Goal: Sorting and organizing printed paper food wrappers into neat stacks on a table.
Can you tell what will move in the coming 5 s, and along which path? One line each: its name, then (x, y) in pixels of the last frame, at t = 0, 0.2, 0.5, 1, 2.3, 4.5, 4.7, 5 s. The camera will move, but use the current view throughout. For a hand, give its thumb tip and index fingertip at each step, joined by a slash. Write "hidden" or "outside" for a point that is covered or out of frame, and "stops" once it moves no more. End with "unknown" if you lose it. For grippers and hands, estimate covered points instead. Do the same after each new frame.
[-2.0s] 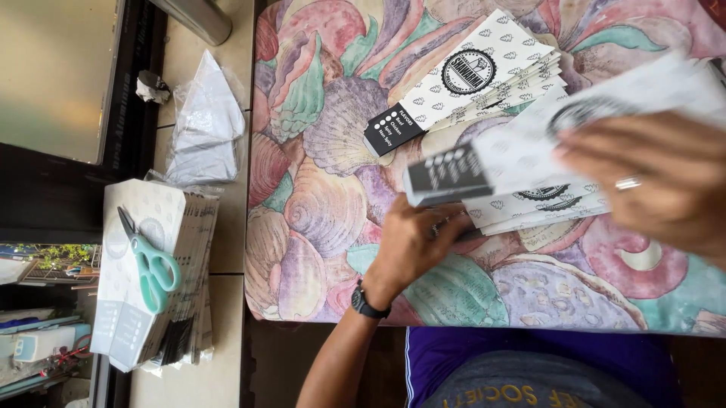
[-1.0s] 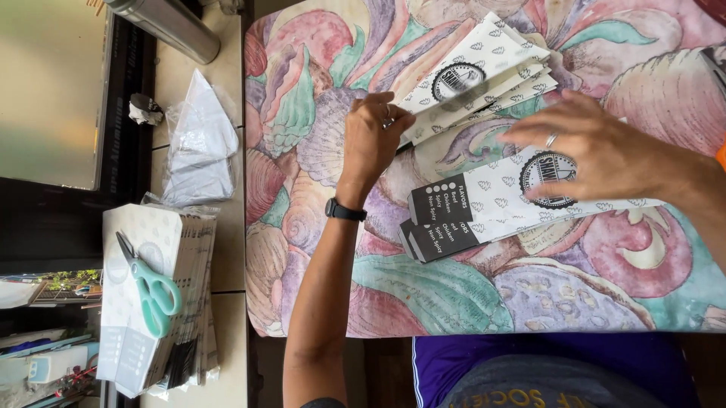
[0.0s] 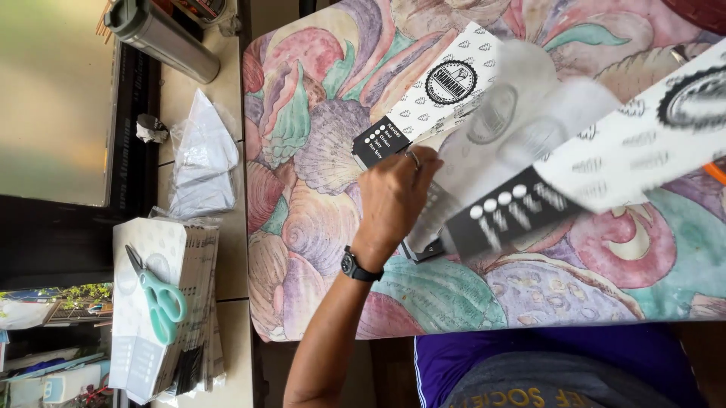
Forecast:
bunch of folded shawarma wrappers: (618, 153) (591, 167) (569, 148) (544, 198) (604, 205) hidden hidden (707, 155)
printed shawarma wrapper: (493, 136) (513, 180) (513, 180) (513, 180) (513, 180) hidden hidden hidden
left hand: (438, 161)/(434, 160) (445, 190)/(444, 197) (431, 194)/(424, 198) (481, 204)/(478, 205) (462, 222)/(458, 215) (425, 169)/(415, 165) (440, 187)/(417, 151) (428, 202)/(419, 151)
right hand: (678, 144)/(653, 124) (678, 132)/(659, 121) (674, 118)/(662, 124) (574, 153)/(552, 169) (693, 161)/(669, 145) unknown

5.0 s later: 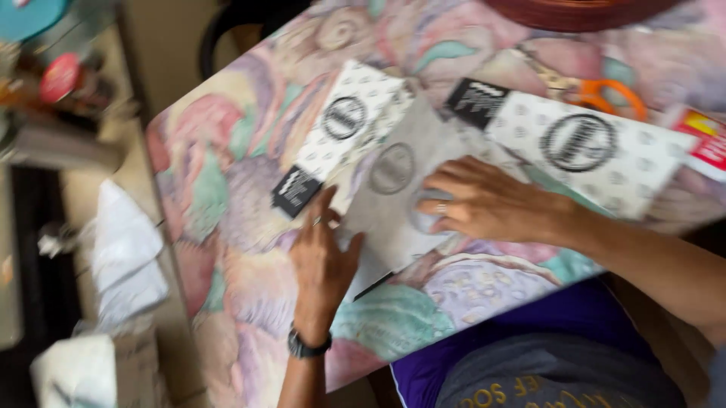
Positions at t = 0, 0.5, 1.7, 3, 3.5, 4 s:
bunch of folded shawarma wrappers: (567, 138) (567, 138) (567, 138) (534, 139) (565, 120) (471, 221)
printed shawarma wrapper: (397, 193) (419, 189) (408, 200) stops
left hand: (359, 236)/(332, 193) (373, 248)/(361, 225) (392, 255)/(355, 227) (401, 243)/(380, 232) (398, 240)/(373, 236) (421, 224)/(409, 212)
right hand: (435, 229)/(422, 209) (421, 226)/(413, 189) (487, 140)/(475, 124) (545, 174)/(551, 137) (630, 95)/(634, 117) (508, 163)/(479, 165)

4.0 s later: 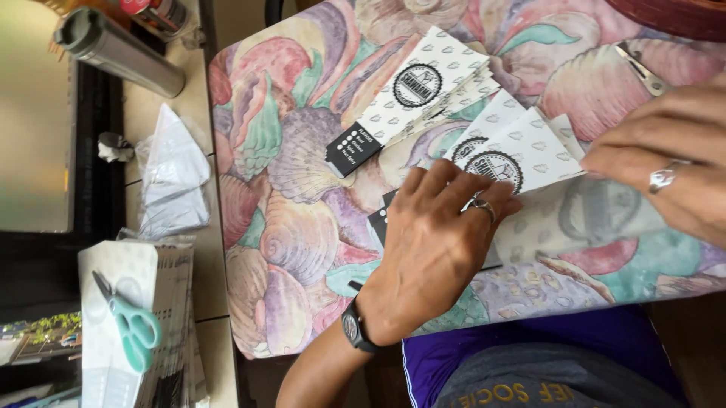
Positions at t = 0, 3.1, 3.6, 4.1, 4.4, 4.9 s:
stack of printed shawarma wrappers: (482, 159) (482, 159) (482, 159) (482, 159) (482, 159) (479, 188)
bunch of folded shawarma wrappers: (561, 210) (524, 209) (530, 178) (534, 153) (483, 186) hidden
left hand: (520, 198)/(506, 183) (467, 226)/(460, 185) (416, 209)/(419, 189) (433, 241)/(421, 222) (373, 216)/(364, 206) (458, 239)/(437, 168)
right hand: (619, 157)/(583, 154) (574, 204)/(552, 184) unknown

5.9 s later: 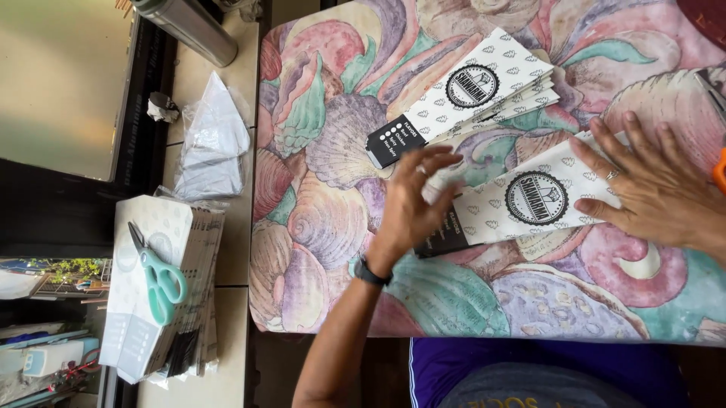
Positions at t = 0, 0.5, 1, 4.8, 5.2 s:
bunch of folded shawarma wrappers: (464, 94) (470, 82) (583, 170) (604, 213) (579, 226)
left hand: (461, 177)/(456, 150) (429, 106)/(424, 122) (508, 166)/(496, 159) (551, 241)/(530, 187) (529, 229)/(522, 225)
right hand: (581, 205)/(577, 132) (624, 167)/(606, 117) (601, 157)/(613, 128) (683, 191)/(672, 194) (604, 217)/(601, 204)

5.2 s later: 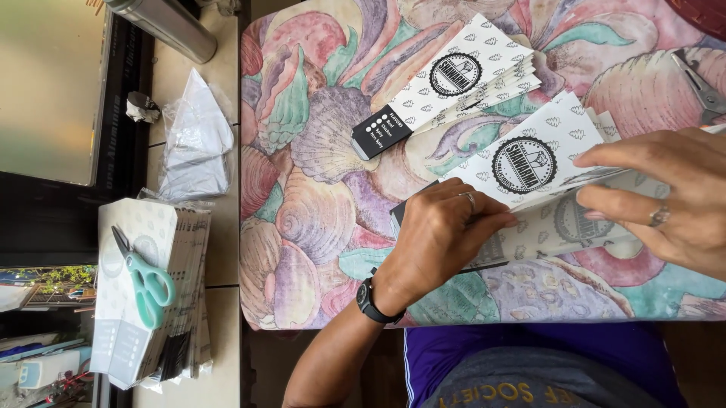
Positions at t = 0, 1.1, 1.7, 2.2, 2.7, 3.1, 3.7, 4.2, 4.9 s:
bunch of folded shawarma wrappers: (561, 215) (589, 195) (552, 220) (575, 222) (587, 224) (557, 239) (574, 225) (583, 217) (542, 223)
printed shawarma wrapper: hidden hidden hidden hidden hidden hidden (527, 158) (500, 156) (500, 156)
left hand: (513, 220)/(506, 216) (446, 180)/(441, 173) (514, 224)/(502, 221) (429, 159)/(430, 158) (448, 182)/(444, 181) (513, 231)/(503, 229) (442, 167)/(439, 167) (445, 182)/(441, 188) (501, 232)/(489, 229)
right hand: (587, 204)/(583, 192) (683, 175)/(668, 163) (575, 200)/(571, 199) unknown

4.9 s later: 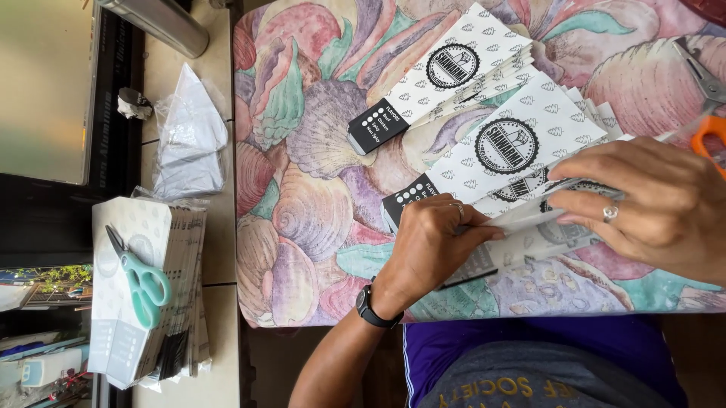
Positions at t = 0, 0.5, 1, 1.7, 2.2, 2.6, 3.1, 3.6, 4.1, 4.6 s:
stack of printed shawarma wrappers: (522, 181) (522, 181) (522, 181) (522, 181) (522, 181) (522, 181) (522, 181) (515, 177) (521, 174) (505, 172)
bunch of folded shawarma wrappers: (544, 221) hidden hidden (556, 221) (534, 201) (520, 188) (507, 176) hidden hidden hidden
printed shawarma wrapper: hidden (503, 126) (514, 149) (514, 149) hidden hidden hidden hidden hidden hidden
printed shawarma wrapper: hidden hidden hidden hidden (511, 131) (500, 158) hidden hidden hidden hidden
left hand: (502, 230)/(490, 227) (429, 158)/(425, 161) (445, 183)/(439, 190) (517, 225)/(504, 223) (434, 155)/(430, 155) (475, 201)/(459, 196) (444, 213)/(413, 155) (477, 231)/(458, 154) (486, 244)/(468, 156) (481, 214)/(476, 165)

